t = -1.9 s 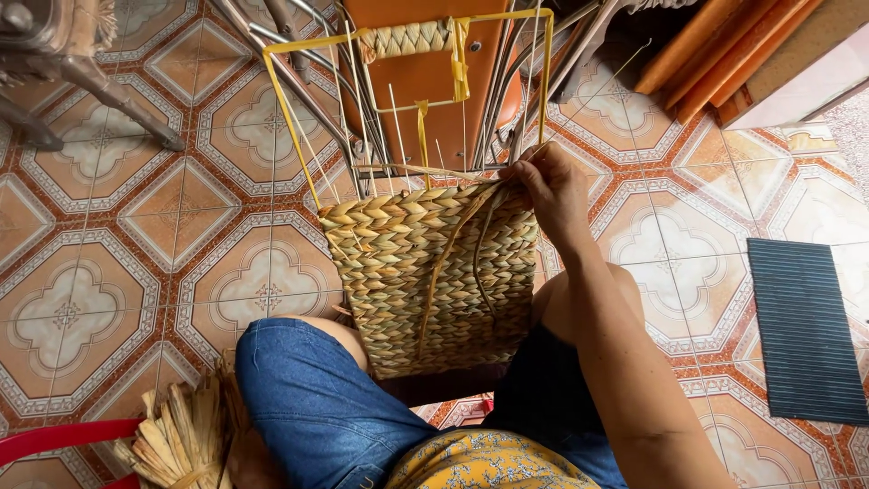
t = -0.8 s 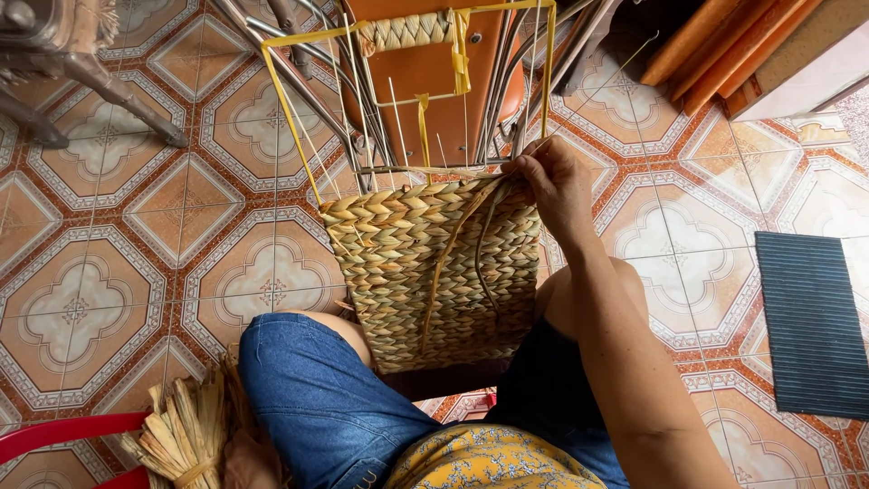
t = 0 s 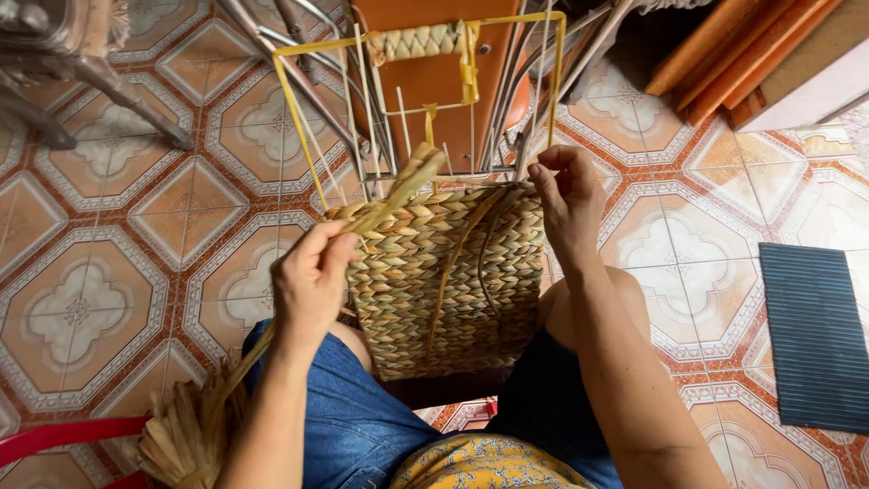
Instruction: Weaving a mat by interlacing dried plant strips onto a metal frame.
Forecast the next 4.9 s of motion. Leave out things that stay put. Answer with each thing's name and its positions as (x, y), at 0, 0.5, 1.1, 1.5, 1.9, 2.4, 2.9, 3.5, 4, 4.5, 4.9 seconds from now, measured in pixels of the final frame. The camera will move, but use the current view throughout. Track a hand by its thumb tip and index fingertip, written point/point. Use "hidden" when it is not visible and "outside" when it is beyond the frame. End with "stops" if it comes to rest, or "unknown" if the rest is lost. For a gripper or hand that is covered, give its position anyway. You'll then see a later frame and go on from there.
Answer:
long wide dried plant strip: (319, 278) (306, 311) (320, 284) (343, 263) (350, 261) (360, 245) (383, 254) (386, 262) (369, 232) (497, 258) (444, 240)
thin dark dried plant strip: (481, 265) (481, 265) (481, 265) (481, 265) (481, 265) (481, 265) (481, 265) hidden hidden hidden (368, 165)
narrow tan dried plant strip: (444, 272) (444, 272) (441, 271) (486, 262) (524, 300) stops
left hand: (348, 238)/(350, 227) (456, 249)/(444, 212) (450, 176)/(449, 172) (471, 180)/(465, 171) (489, 171)/(481, 169) (505, 187)/(499, 176) (498, 210)/(492, 188) (480, 210)/(475, 197) (490, 175)/(470, 170) (497, 196)/(495, 191) (435, 194)/(433, 185)
right hand: (531, 169)/(537, 164) (470, 218)/(473, 222) (464, 239)/(466, 232) (546, 260)/(531, 251) (521, 186)/(521, 162) (521, 208)/(526, 200) (509, 161)/(516, 161) (504, 182)/(492, 162) (486, 175)/(487, 168) (499, 172)/(495, 170) (489, 172)/(493, 168)

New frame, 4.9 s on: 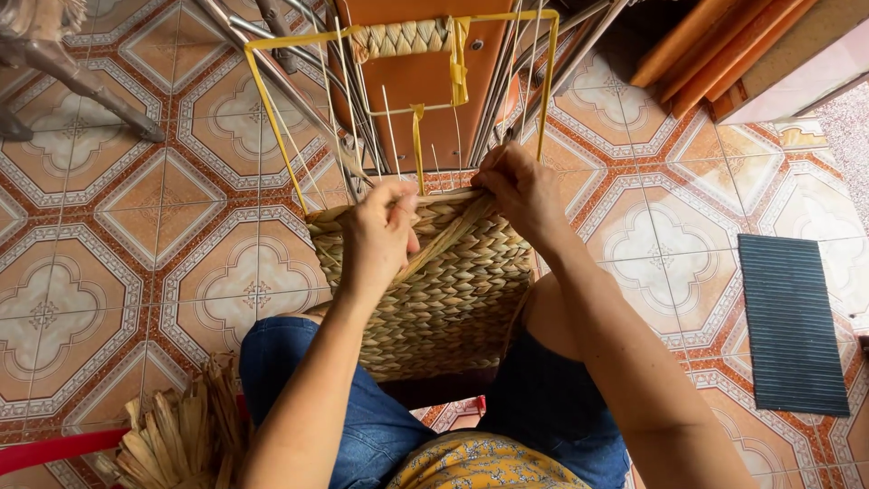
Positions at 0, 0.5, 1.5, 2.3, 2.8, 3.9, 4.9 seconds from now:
long wide dried plant strip: (434, 247) (354, 267) (378, 161) (389, 215) (354, 255) (335, 280) (330, 273)
thin dark dried plant strip: (356, 170) (343, 217) (344, 232) hidden hidden (453, 142) (319, 204)
left hand: (425, 200)/(423, 191) (448, 206)/(451, 192) (480, 192)/(477, 188) (394, 224)/(370, 226) (427, 206)/(418, 206) (447, 214)/(442, 208) (417, 212)/(414, 197)
right hand: (481, 178)/(484, 174) (485, 191)/(480, 171) (470, 176)/(459, 167) (455, 179)/(460, 179) (446, 213)/(440, 189) (445, 188)/(440, 186) (518, 154)/(507, 151)

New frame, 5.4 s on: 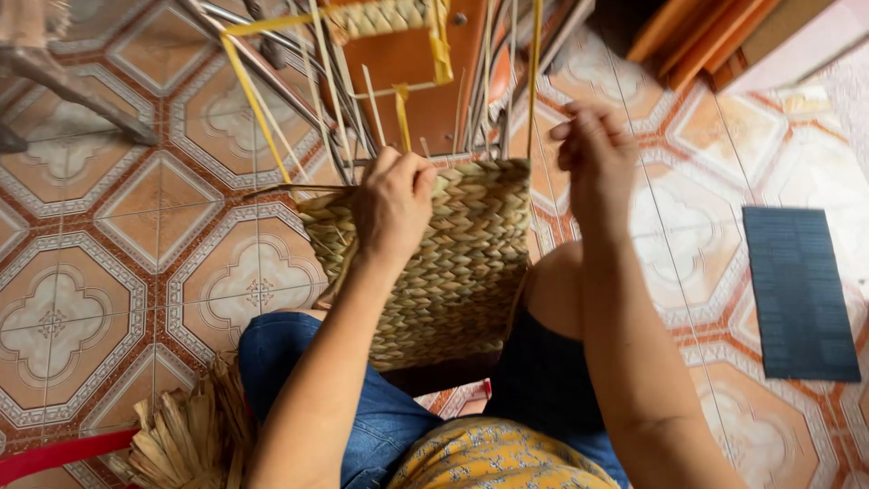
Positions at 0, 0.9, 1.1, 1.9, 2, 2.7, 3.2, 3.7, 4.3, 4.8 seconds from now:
woven mat on yellow metal frame: (417, 211) (418, 157) (437, 176) (445, 154) (442, 153) (430, 155) (403, 175) (410, 180) (430, 192) (417, 199)
long wide dried plant strip: (346, 261) (365, 205) hidden hidden hidden hidden (344, 214) (348, 234) (367, 235) (339, 243)
thin dark dried plant strip: (319, 189) (321, 146) (347, 147) (363, 114) (358, 115) (345, 121) (316, 148) (325, 156) (347, 167) (330, 174)
left hand: (435, 174)/(422, 177) (428, 162)/(418, 153) (446, 180)/(443, 164) (444, 145)/(441, 140) (439, 143)/(435, 139) (428, 142)/(422, 144) (416, 147)/(409, 145) (422, 151)/(416, 147) (451, 161)/(443, 153) (416, 146)/(420, 128)
right hand: (586, 117)/(573, 112) (550, 147)/(545, 146) (528, 144)/(523, 144) (519, 237)/(514, 237) (517, 240)/(512, 240) (531, 232)/(525, 232) (567, 198)/(561, 198) (644, 139)/(632, 138) (610, 66)/(593, 75) (512, 139)/(500, 149)

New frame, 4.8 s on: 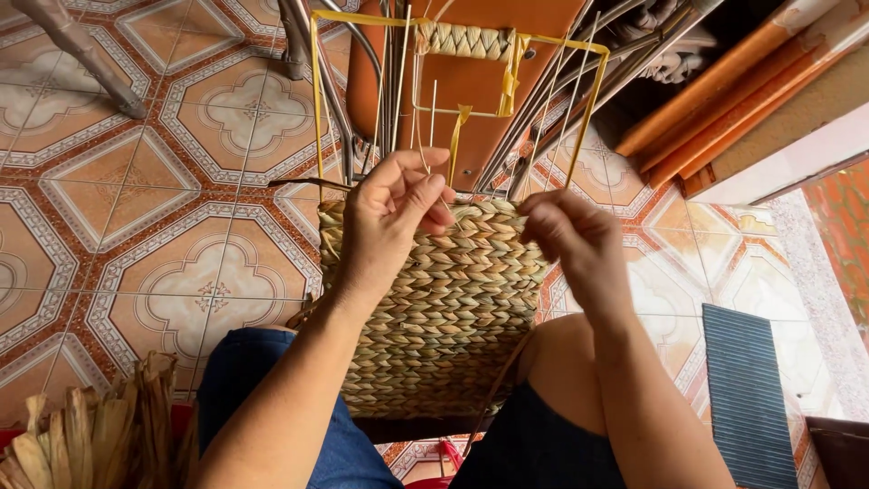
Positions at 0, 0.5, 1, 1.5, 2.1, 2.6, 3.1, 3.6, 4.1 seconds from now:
long wide dried plant strip: (333, 288) (333, 288) (333, 288) (333, 288) (333, 288) (333, 288) (355, 258) (389, 270) (384, 266)
thin white cord: (424, 156) (366, 91) (436, 6) (501, 62) (568, 90) (592, 71) (609, 96) (555, 98) (491, 101)
left hand: (440, 181)/(448, 163) (405, 172)/(425, 163) (457, 227)/(476, 223) (499, 269)/(490, 246) (473, 249)/(481, 231) (482, 267)/(487, 265) (437, 237)/(419, 222) (453, 242)/(435, 232) (460, 237)/(453, 214)
right hand: (545, 203)/(527, 210) (512, 215)/(512, 205) (463, 180)/(474, 135) (500, 184)/(494, 150) (526, 165)/(523, 150) (533, 162)/(524, 150) (598, 117)/(589, 116) (574, 103)/(566, 103) (481, 123)/(473, 123)

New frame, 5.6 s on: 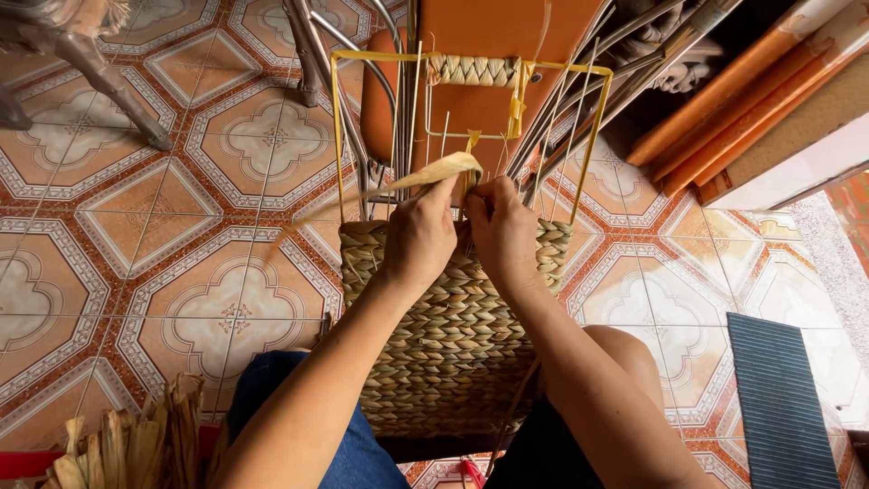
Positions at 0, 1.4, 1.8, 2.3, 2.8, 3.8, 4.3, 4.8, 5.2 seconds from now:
woven mat on yellow metal frame: (455, 262) (453, 258) (447, 259) (449, 261) (445, 256) (443, 258) (448, 259) (444, 256) (439, 251)
long wide dried plant strip: (394, 186) (329, 230) (302, 238) (316, 238) (410, 243) (370, 260) (374, 264) (370, 264) (352, 265)
thin white cord: (513, 129) (512, 147) (474, 107) stops
left hand: (446, 194)/(452, 169) (465, 280)/(442, 220) (424, 226)/(419, 222) (434, 196)/(440, 197) (412, 222)/(408, 211) (225, 440)/(225, 413) (196, 430)/(194, 414) unknown
right hand: (476, 193)/(482, 193) (482, 186)/(475, 179) (438, 220)/(434, 201) (454, 205)/(454, 201) (439, 212)/(431, 203) (439, 204)/(438, 207) (438, 205)/(437, 204) (447, 211)/(445, 209) (454, 236)/(446, 223)

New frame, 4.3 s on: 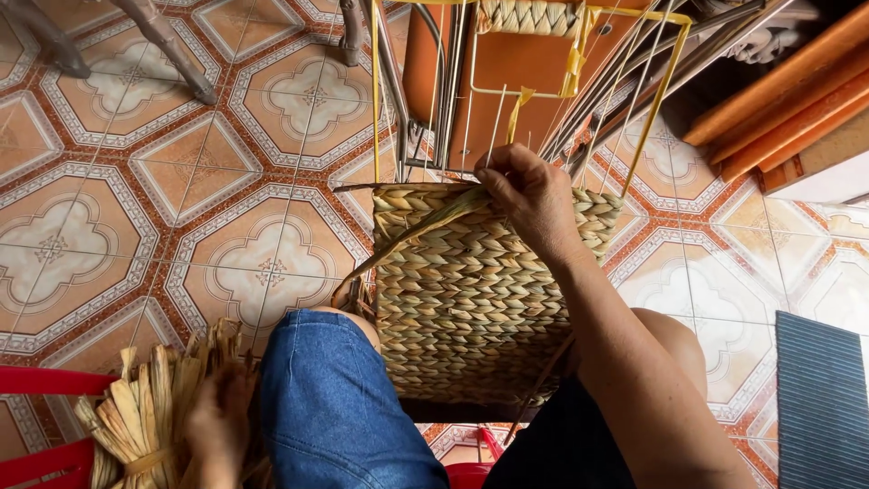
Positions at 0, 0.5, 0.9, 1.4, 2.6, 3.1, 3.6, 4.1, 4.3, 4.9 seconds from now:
long wide dried plant strip: (414, 231) (411, 230) (393, 231) (399, 238) (383, 113) (398, 155) (412, 195) (318, 195) (300, 144) (435, 57)
long greenish dried plant strip: hidden hidden (326, 270) (297, 248) (310, 284) (318, 282) (388, 246) hidden hidden hidden
right hand: (484, 174)/(483, 174) (494, 181)/(491, 179) (500, 208)/(493, 193) (498, 210)/(489, 201) (470, 167)/(474, 159) (470, 163)/(464, 163) (464, 161)/(467, 157) (453, 187)/(447, 169) (444, 192)/(445, 179) (457, 170)/(453, 164)

